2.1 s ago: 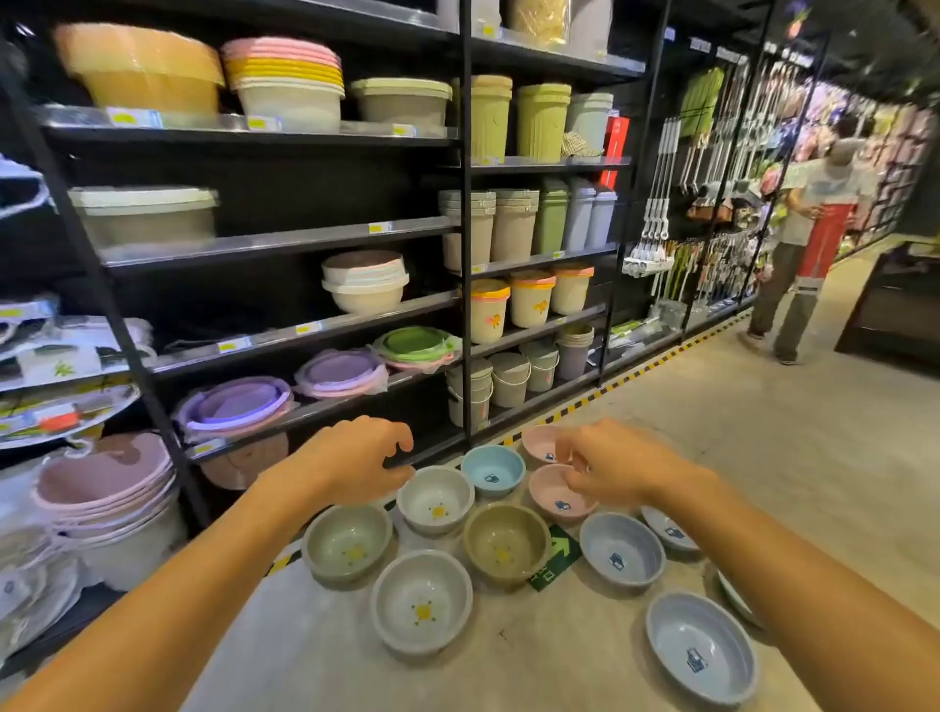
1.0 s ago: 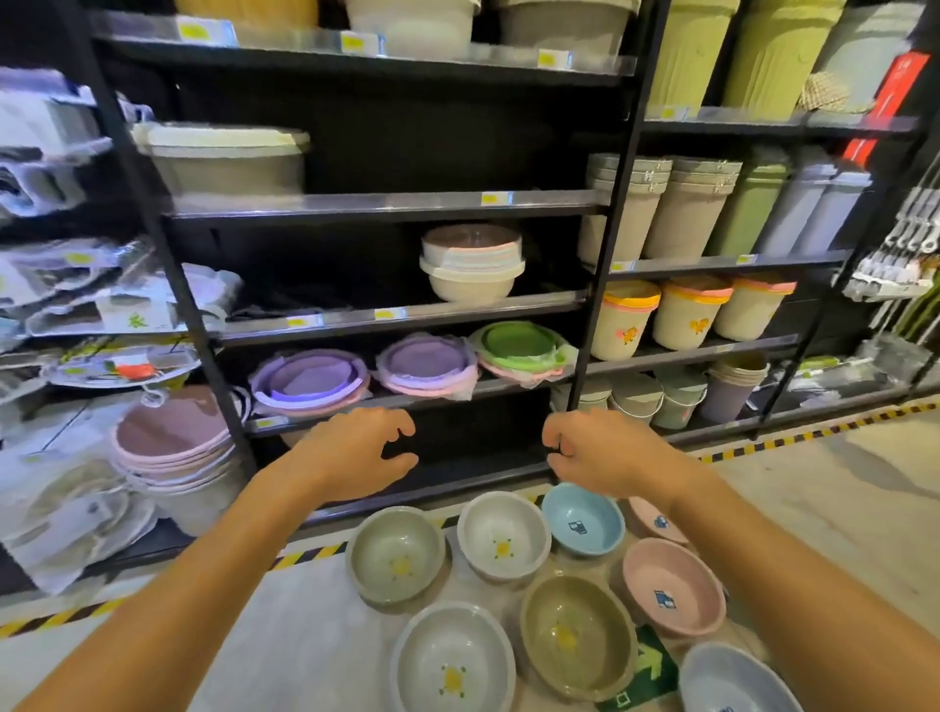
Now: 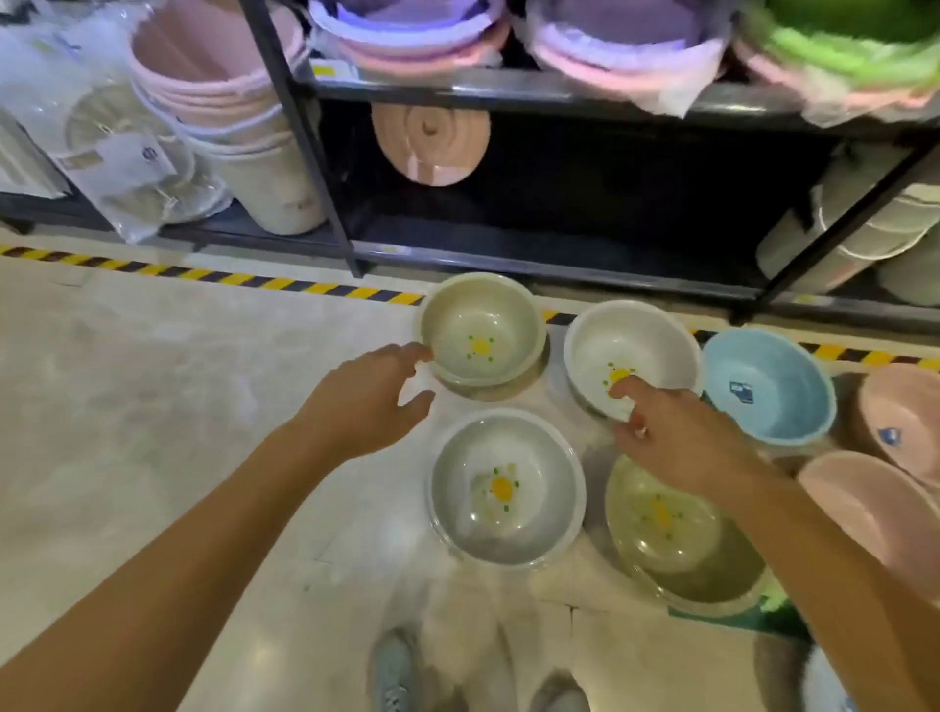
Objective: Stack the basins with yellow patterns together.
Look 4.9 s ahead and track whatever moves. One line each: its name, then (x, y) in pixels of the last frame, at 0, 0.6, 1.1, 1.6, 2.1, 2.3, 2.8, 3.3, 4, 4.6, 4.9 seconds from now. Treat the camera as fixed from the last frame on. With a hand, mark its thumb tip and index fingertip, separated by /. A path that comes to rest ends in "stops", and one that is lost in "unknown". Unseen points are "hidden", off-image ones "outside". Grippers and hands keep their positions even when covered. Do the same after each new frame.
light gray basin with yellow pattern: (505, 487) (505, 487) (501, 497) (542, 450) (656, 475) (699, 494) (686, 515) (670, 517) (683, 493) stops
left hand: (435, 393)/(431, 353) (449, 471)/(445, 447) (440, 479)/(442, 452) (474, 422)/(478, 392) (599, 431)/(608, 403) (645, 449)/(655, 419) (645, 476)/(651, 446) (628, 483)/(632, 454) (646, 453)/(638, 436) (525, 385)/(517, 368) (448, 349)/(442, 333)
right hand: (610, 424)/(608, 395) (569, 492)/(575, 466) (572, 493)/(579, 461) (627, 457)/(640, 425) (757, 504)/(781, 476) (810, 536)/(834, 508) (792, 554)/(810, 526) (768, 551)/(783, 527) (778, 512)/(786, 507) (659, 407)/(667, 397) (580, 364)/(586, 357)

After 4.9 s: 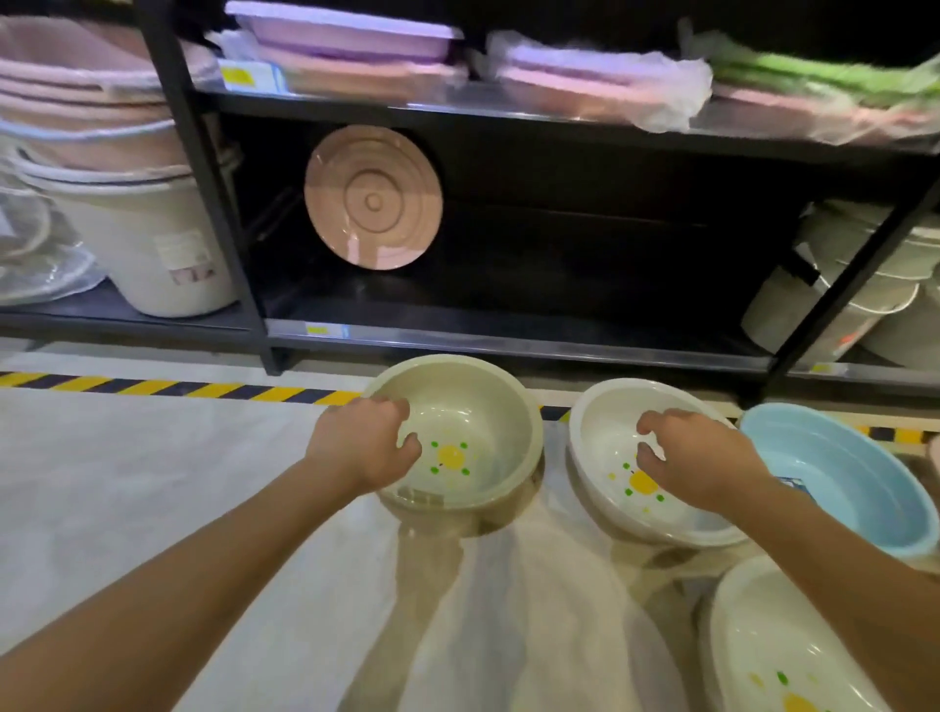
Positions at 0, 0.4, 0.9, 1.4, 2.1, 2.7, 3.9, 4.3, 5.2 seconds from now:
olive green basin with yellow pattern: (452, 433) (452, 433) (451, 440) (449, 454) (546, 377) (849, 562) outside outside outside
left hand: (417, 429)/(405, 409) (376, 385)/(365, 365) (372, 407)/(360, 386) (375, 436)/(363, 414) (442, 309)/(447, 279) (775, 446)/(782, 405) (767, 618)/(767, 573) (767, 635)/(765, 585) (725, 435)/(703, 405)
right hand: (640, 439)/(641, 429) (580, 398)/(582, 379) (530, 402)/(531, 383) (523, 419)/(522, 387) (692, 353)/(700, 311) outside outside outside outside

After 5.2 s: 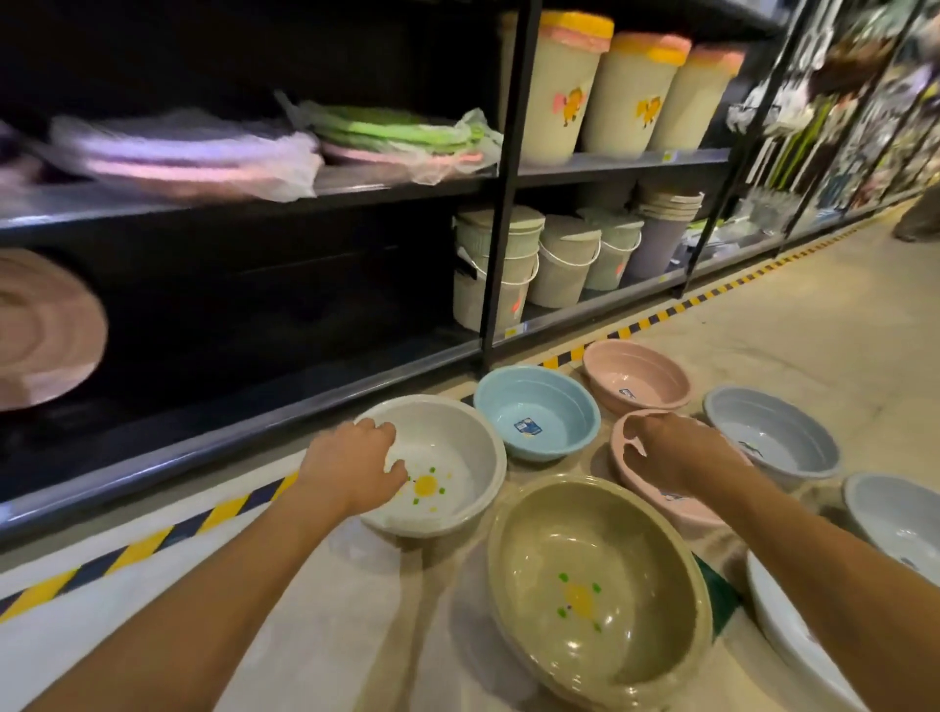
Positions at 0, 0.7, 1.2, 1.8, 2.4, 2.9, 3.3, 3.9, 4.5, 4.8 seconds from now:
light gray basin with yellow pattern: (430, 465) (430, 465) (423, 463) (422, 443) (466, 406) (588, 485) (623, 575) (595, 584) stops
left hand: (409, 458)/(394, 436) (349, 439)/(336, 422) (359, 467)/(344, 440) (346, 441)/(339, 417) (354, 387)/(348, 353) (488, 451)/(481, 411) (529, 537)/(518, 496) (515, 551)/(508, 510) (515, 560)/(509, 520) (517, 560)/(508, 522)
right hand: (623, 450)/(621, 438) (501, 422)/(502, 413) (483, 447)/(486, 425) (491, 423)/(495, 401) (573, 386)/(580, 356) (707, 484)/(700, 443) (735, 580)/(737, 544) (696, 592)/(702, 559) (690, 598)/(699, 563) (687, 597)/(696, 561)

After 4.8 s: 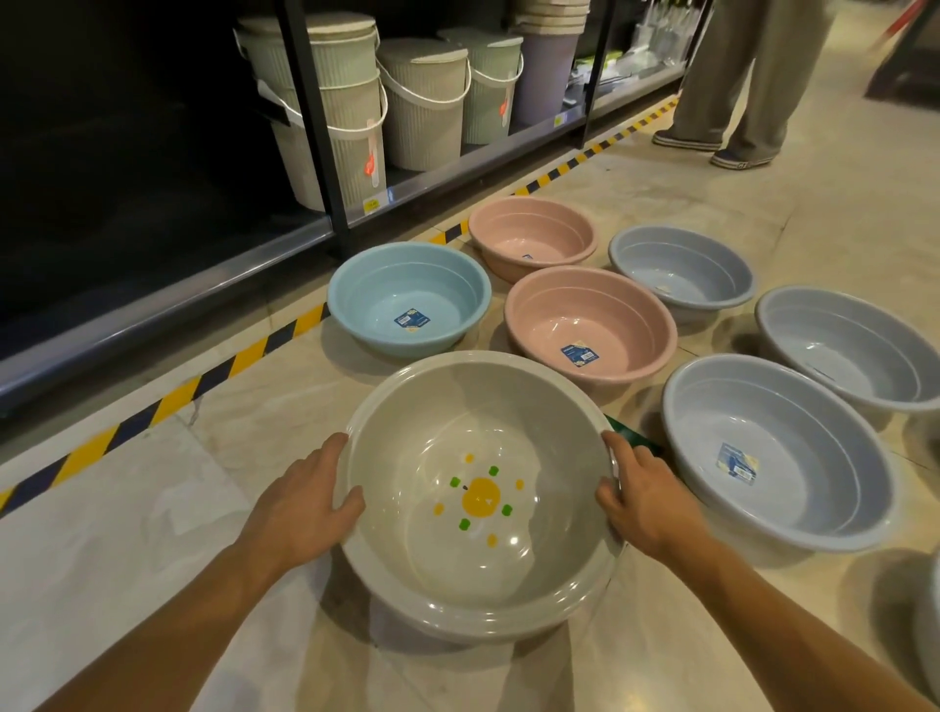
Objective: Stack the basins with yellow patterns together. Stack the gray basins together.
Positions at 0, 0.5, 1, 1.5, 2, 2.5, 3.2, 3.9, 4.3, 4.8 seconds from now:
light gray basin with yellow pattern: (480, 493) (480, 471) stops
blue-gray basin with blue label: (931, 624) (931, 624) (931, 624) (931, 624) (931, 624) (931, 624) (931, 624) (931, 624) (931, 624) outside
left hand: (372, 487)/(357, 440) (360, 164)/(344, 162) unknown
right hand: (595, 474)/(604, 428) (743, 187)/(741, 200) unknown

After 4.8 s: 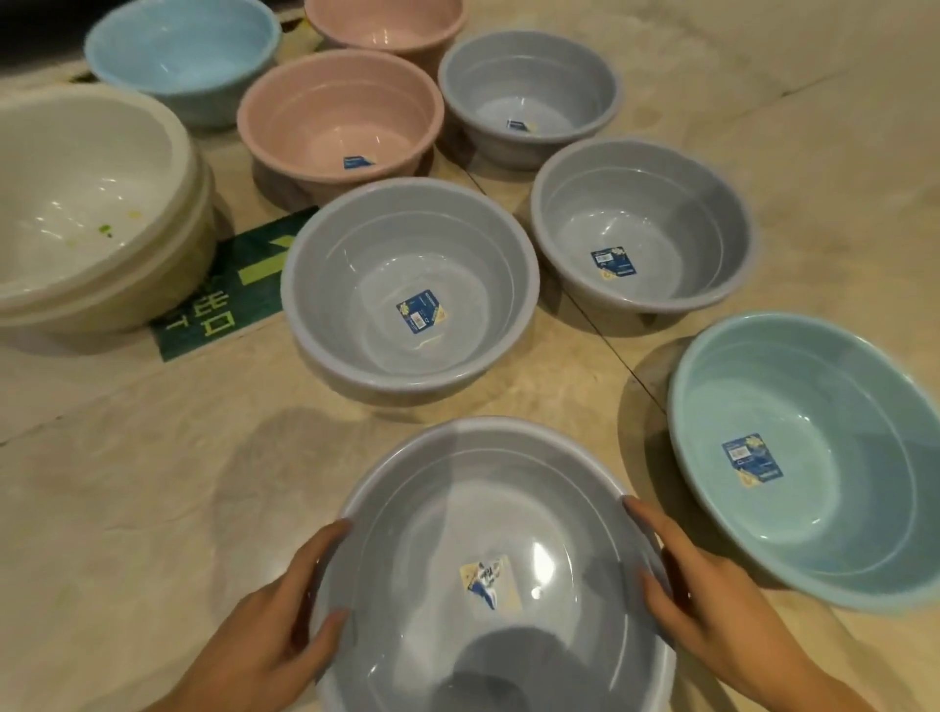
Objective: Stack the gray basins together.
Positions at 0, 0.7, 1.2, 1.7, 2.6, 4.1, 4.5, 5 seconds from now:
blue-gray basin with blue label: (493, 580) (445, 367) (410, 252) (414, 275) (413, 289) stops
teal basin with blue label: (808, 458) (808, 458) (808, 458) (808, 458) (808, 458) (808, 458) (810, 467) (841, 438)
left hand: (351, 615)/(350, 521) (246, 317)/(262, 233) (260, 219)/(265, 162) (302, 252)/(291, 206) (298, 234)/(283, 211) (769, 365)/(748, 330) (710, 398)/(715, 341) (731, 361)/(742, 303)
right hand: (632, 582)/(621, 499) (616, 282)/(599, 221) (536, 181)/(530, 137) (514, 220)/(512, 184) (503, 205)/(506, 185) outside outside outside

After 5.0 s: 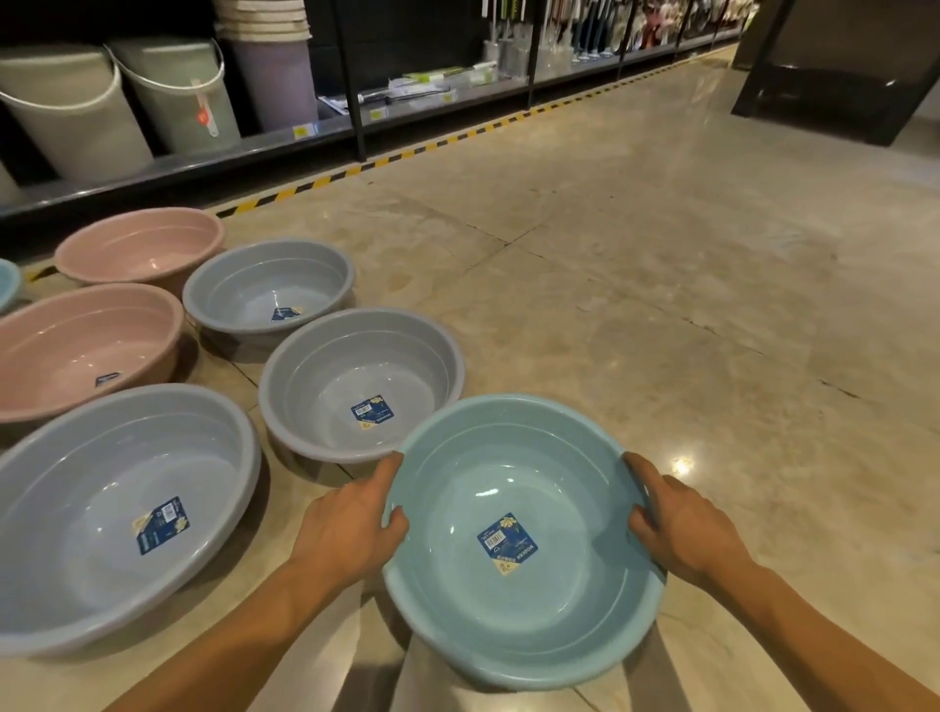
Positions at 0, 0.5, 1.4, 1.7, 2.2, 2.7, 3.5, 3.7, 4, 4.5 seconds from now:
teal basin with blue label: (521, 539) (438, 419) (139, 463) (133, 493) (154, 504) (146, 508) (129, 503) stops
left hand: (406, 499)/(405, 444) (273, 387)/(270, 327) outside outside outside outside outside outside outside (196, 238)/(176, 241)
right hand: (628, 503)/(627, 450) (536, 366)/(537, 311) (206, 382)/(203, 332) (201, 409)/(197, 365) (221, 424)/(220, 388) (226, 440)/(223, 393) outside outside (126, 257)/(121, 234) (288, 215)/(274, 206)

